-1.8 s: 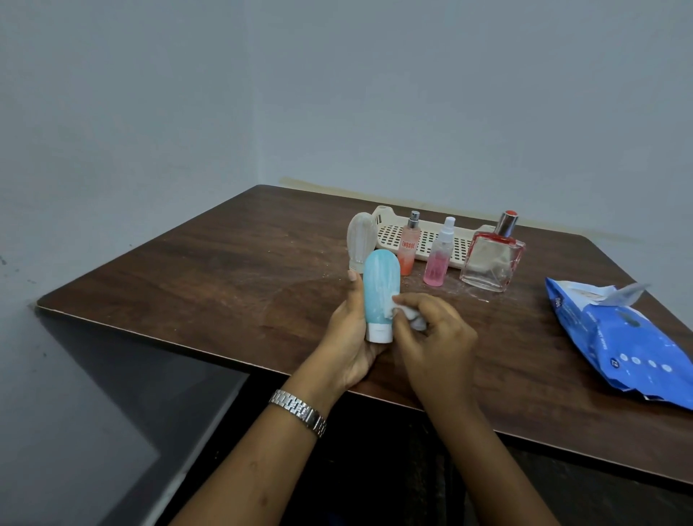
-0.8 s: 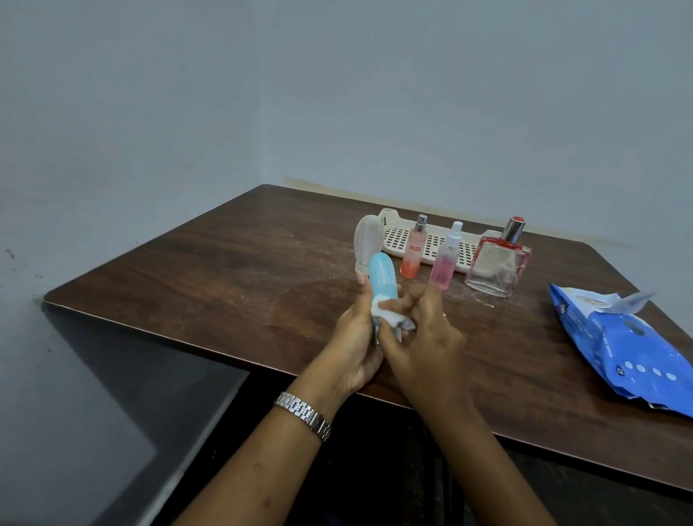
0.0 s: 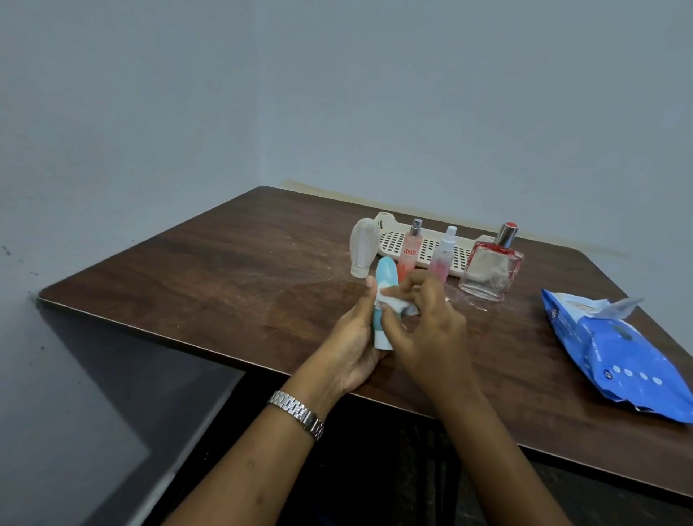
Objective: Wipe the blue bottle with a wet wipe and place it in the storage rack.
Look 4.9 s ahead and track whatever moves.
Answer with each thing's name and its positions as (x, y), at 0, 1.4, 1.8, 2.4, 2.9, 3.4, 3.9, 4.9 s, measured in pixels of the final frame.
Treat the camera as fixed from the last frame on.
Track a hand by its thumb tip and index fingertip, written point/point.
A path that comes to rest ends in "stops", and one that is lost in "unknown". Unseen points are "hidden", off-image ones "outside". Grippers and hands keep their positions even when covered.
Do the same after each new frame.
blue squeeze bottle: (384, 298) (389, 303) (390, 304) (382, 283) (375, 305) (369, 298) (366, 299) (371, 301)
crumpled white wet wipe: (395, 304) (400, 255) (400, 255) (373, 326) (382, 263) (372, 327) (385, 331) (392, 281)
left hand: (376, 277)/(409, 293) (380, 273)/(409, 297) (378, 274)/(407, 302) (328, 266)/(407, 289) (341, 270)/(404, 285) (327, 270)/(396, 298) (314, 272)/(380, 288) (324, 275)/(381, 291)
right hand: (380, 306)/(397, 284) (394, 257)/(405, 233) (397, 254)/(407, 230) (363, 326)/(363, 304) (378, 265)/(382, 239) (369, 332)/(373, 319) (388, 335)/(397, 321) (403, 284)/(393, 269)

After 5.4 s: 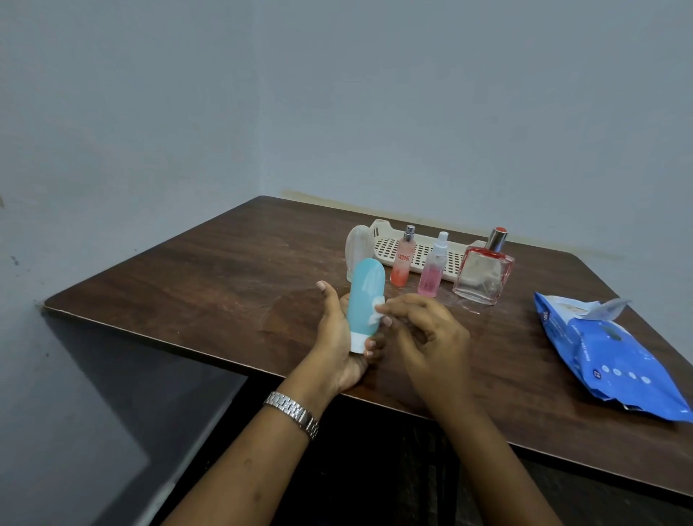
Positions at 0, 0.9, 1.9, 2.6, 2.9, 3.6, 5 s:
blue squeeze bottle: (365, 303) (381, 308) (376, 304) (374, 304) (374, 304) (371, 302) (361, 297)
crumpled white wet wipe: (378, 312) (400, 271) (387, 256) (382, 291) (382, 275) (390, 277) (380, 285)
left hand: (320, 278)/(378, 299) (333, 277)/(376, 295) (334, 273)/(381, 297) (329, 276)/(378, 293) stops
right hand: (394, 317)/(383, 306) (424, 288)/(403, 267) (404, 267)/(392, 238) (399, 310)/(385, 287) (393, 299)/(383, 274) (405, 281)/(390, 261) (385, 290)/(379, 274)

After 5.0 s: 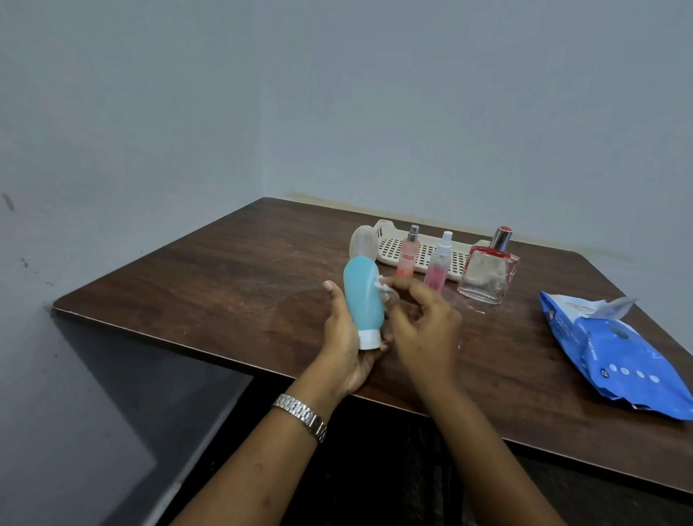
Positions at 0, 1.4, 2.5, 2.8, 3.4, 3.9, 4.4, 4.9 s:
blue squeeze bottle: (364, 299) (355, 301) (339, 310) (333, 311) (355, 313) (371, 322) stops
crumpled white wet wipe: (383, 287) (386, 331) (376, 337) (365, 348) (368, 326) (362, 284) (356, 327) (374, 290)
left hand: (330, 277)/(382, 293) (329, 282)/(385, 305) (297, 285)/(340, 272) (292, 288)/(337, 284) (318, 280)/(369, 280) (339, 278)/(388, 305) (313, 275)/(400, 306) (325, 276)/(389, 291)
right hand: (389, 293)/(382, 276) (369, 329)/(378, 316) (350, 345)/(367, 317) (354, 344)/(360, 334) (388, 334)/(367, 308) (382, 296)/(364, 276) (369, 350)/(349, 333) (394, 298)/(373, 281)

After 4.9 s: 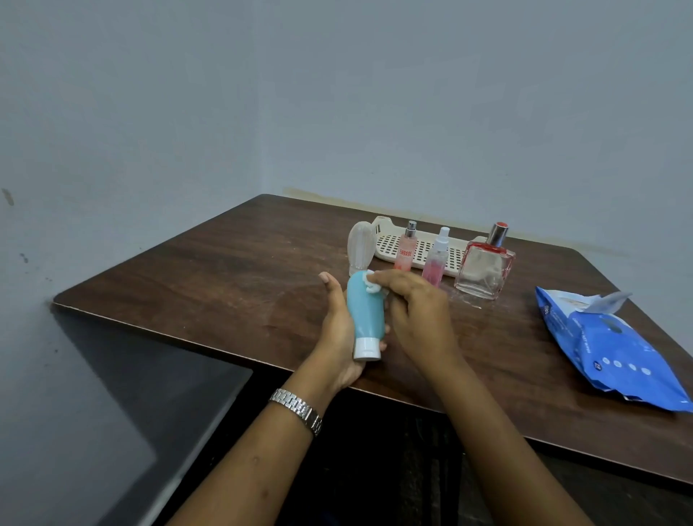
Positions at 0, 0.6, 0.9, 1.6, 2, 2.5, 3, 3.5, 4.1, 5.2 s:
blue squeeze bottle: (366, 311) (355, 308) (347, 291) (318, 211) (356, 213) (287, 202) (179, 214) (172, 195) (177, 234) (166, 238)
crumpled white wet wipe: (372, 283) (375, 328) (400, 313) (370, 279) (369, 283) (360, 288) (315, 280) (301, 283) (295, 286) (293, 289)
white perforated storage rack: (423, 248) (423, 248) (423, 248) (423, 248) (423, 248) (354, 226) (266, 244) (233, 255) stops
left hand: (324, 269)/(387, 284) (315, 265)/(370, 294) (322, 246)/(355, 267) (344, 208)/(325, 210) (374, 231)/(357, 227) (302, 218)/(286, 213) (195, 234)/(177, 226) (205, 208)/(187, 202) (188, 247)/(180, 216) (175, 243)/(181, 216)
right hand: (392, 291)/(371, 275) (402, 338)/(370, 324) (408, 313)/(399, 304) (374, 273)/(364, 267) (371, 275)/(359, 272) (364, 280)/(352, 279) (321, 273)/(309, 270) (308, 278)/(298, 271) (301, 282)/(293, 275) (299, 282)/(288, 275)

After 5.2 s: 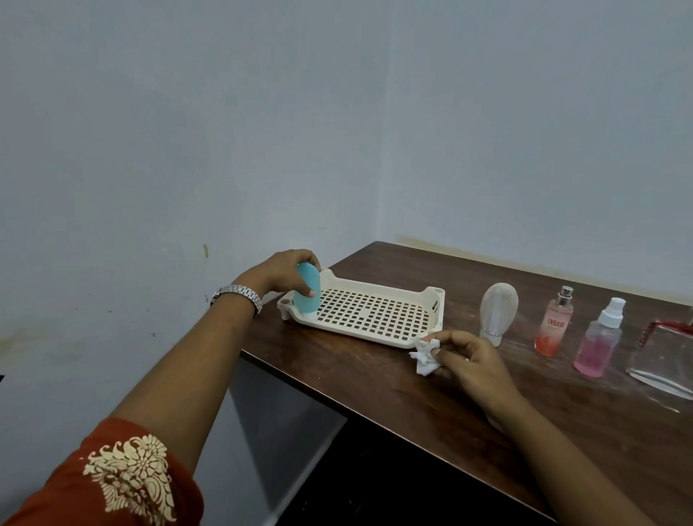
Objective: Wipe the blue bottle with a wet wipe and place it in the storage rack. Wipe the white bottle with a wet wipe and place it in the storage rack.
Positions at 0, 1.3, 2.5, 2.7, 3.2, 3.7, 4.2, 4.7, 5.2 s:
crumpled white wet wipe: (426, 356) (554, 363) (546, 376) (544, 376) (524, 374) (524, 379) (529, 393) (527, 400) (528, 388)
white squeeze bottle: (497, 313) (493, 312) (509, 358) (502, 355) (490, 358) (493, 361) stops
left hand: (312, 294)/(319, 269) (499, 339)/(473, 287) (537, 415)/(520, 366) (523, 417)/(514, 368) (515, 410)/(518, 373) (519, 412)/(518, 378) (523, 412)/(514, 382) stops
right hand: (431, 349)/(421, 340) (559, 355)/(559, 341) (542, 373)/(540, 365) (540, 374)/(539, 363) (527, 376)/(524, 365) (520, 380)/(521, 366) (514, 391)/(514, 377) (513, 395)/(514, 386) (513, 387)/(524, 370)

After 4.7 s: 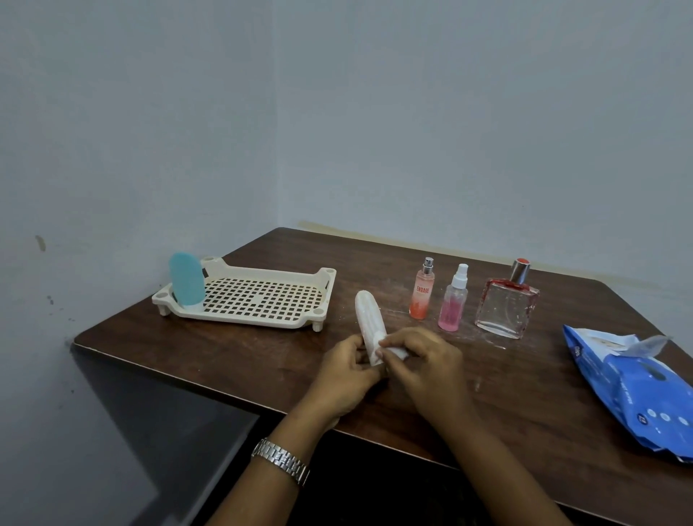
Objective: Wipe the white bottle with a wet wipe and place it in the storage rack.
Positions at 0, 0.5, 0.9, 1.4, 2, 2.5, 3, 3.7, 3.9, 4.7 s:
crumpled white wet wipe: (391, 354) (391, 343) (397, 339) (393, 337) (392, 337) (390, 344) (395, 331) (400, 342) (400, 324) (405, 323)
left hand: (395, 365)/(388, 343) (393, 368)/(387, 342) (390, 368)/(388, 341) (386, 370)/(394, 341) (385, 363)/(394, 342) (381, 353)/(393, 344) (385, 353)/(395, 339) (386, 355)/(394, 337) stops
right hand: (381, 352)/(380, 343) (380, 345)/(387, 329) (388, 341)/(400, 329) (383, 338)/(396, 321) (385, 341)/(386, 327) (384, 346)/(383, 337) (390, 329)/(387, 322) (391, 339)/(387, 337) (393, 324)/(388, 317) (396, 320)/(391, 319)

